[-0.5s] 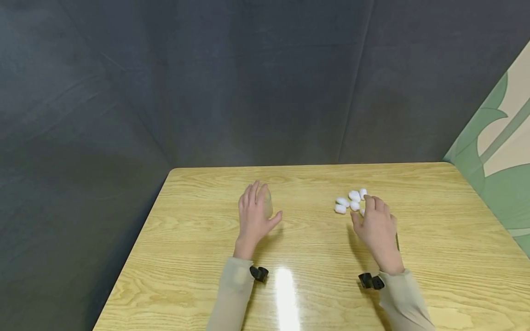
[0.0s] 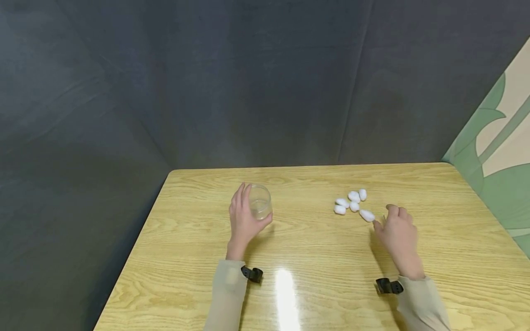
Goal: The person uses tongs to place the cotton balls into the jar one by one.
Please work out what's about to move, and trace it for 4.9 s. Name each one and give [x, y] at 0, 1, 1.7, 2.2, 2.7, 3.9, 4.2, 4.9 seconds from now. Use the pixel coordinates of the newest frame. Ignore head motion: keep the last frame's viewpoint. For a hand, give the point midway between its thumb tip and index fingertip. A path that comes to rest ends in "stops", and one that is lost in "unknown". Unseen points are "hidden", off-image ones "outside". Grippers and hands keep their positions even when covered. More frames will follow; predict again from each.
metal tweezers: [395, 241] [394, 240] [395, 239] [396, 237] [393, 235] [382, 236] stops
right hand: [389, 216] [403, 237] [403, 243] [406, 242] [402, 240] [391, 238] [391, 239] [396, 238]

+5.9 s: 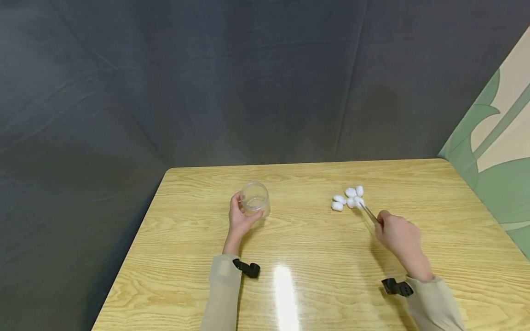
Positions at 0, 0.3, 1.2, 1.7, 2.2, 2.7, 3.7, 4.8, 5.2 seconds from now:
metal tweezers: [377, 222] [373, 219] [352, 211] [342, 206] [332, 204] [324, 202] [298, 205] [279, 211] [278, 211]
white cotton ball: [359, 202] [355, 198] [334, 190] [324, 187] [314, 184] [305, 183] [279, 187] [259, 194] [258, 194]
right hand: [386, 226] [381, 222] [361, 213] [350, 208] [341, 206] [331, 204] [305, 207] [285, 213] [284, 213]

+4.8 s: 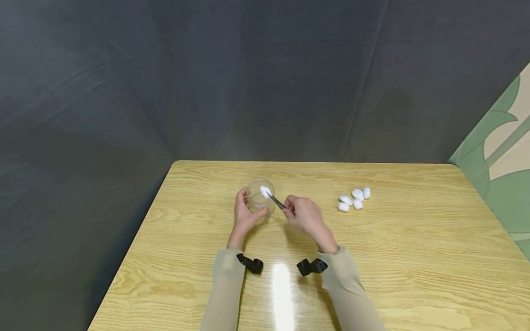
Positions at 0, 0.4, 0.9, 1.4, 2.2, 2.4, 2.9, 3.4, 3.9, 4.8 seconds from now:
metal tweezers: [285, 209] [284, 209] [283, 208] [290, 206] [309, 206] [315, 205] [327, 206] [338, 207] [349, 208] [372, 216]
white cotton ball: [265, 191] [264, 191] [264, 205] stops
right hand: [291, 211] [290, 212] [289, 210] [296, 209] [316, 209] [322, 208] [334, 209] [346, 211] [357, 213] [379, 221]

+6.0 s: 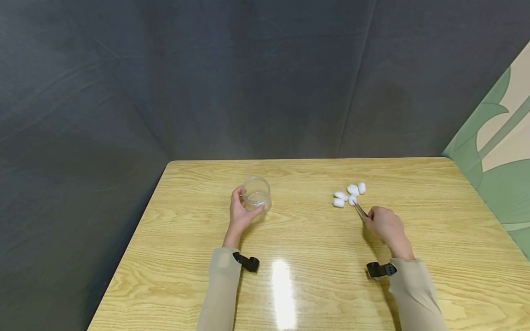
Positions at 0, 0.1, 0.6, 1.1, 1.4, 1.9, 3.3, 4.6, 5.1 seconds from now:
metal tweezers: [368, 218] [368, 218] [367, 215] [360, 213] [353, 211] [342, 209] [306, 200] [281, 207] [280, 206]
white cotton ball: [353, 200] [353, 200] [351, 196] [345, 191] [337, 190] [326, 188] [289, 180] [262, 189] [262, 199]
right hand: [374, 222] [373, 222] [374, 219] [367, 215] [360, 213] [349, 211] [314, 203] [287, 209] [286, 209]

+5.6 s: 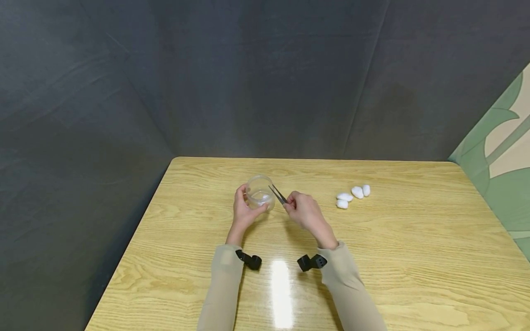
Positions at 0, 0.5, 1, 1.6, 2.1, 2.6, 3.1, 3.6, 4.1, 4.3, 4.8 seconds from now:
metal tweezers: [287, 203] [295, 203] [309, 202] [322, 204] [334, 205] [347, 207] [359, 209] [371, 207] [377, 206] stops
right hand: [292, 206] [301, 205] [317, 205] [330, 207] [343, 208] [355, 211] [366, 213] [378, 211] [384, 211] stops

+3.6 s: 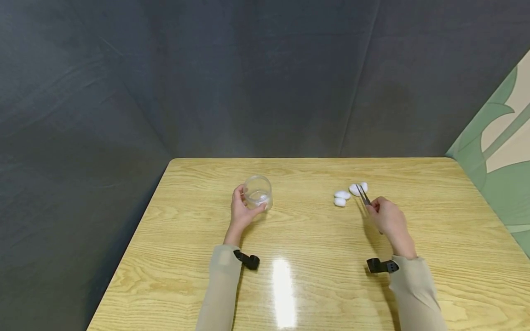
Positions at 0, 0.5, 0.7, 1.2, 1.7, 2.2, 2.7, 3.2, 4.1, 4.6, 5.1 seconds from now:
metal tweezers: [369, 205] [374, 203] [375, 203] [373, 202] [373, 203] [372, 204] [374, 203] [375, 204] [369, 205] [360, 207] [351, 207]
white cotton ball: [364, 188] [364, 188] [364, 188] [364, 188] [363, 188] [364, 186] [366, 185] [365, 185] [357, 184] [346, 185] [338, 186]
right hand: [376, 209] [382, 208] [382, 207] [380, 206] [379, 208] [379, 206] [382, 208] [381, 208] [377, 209] [367, 210] [359, 210]

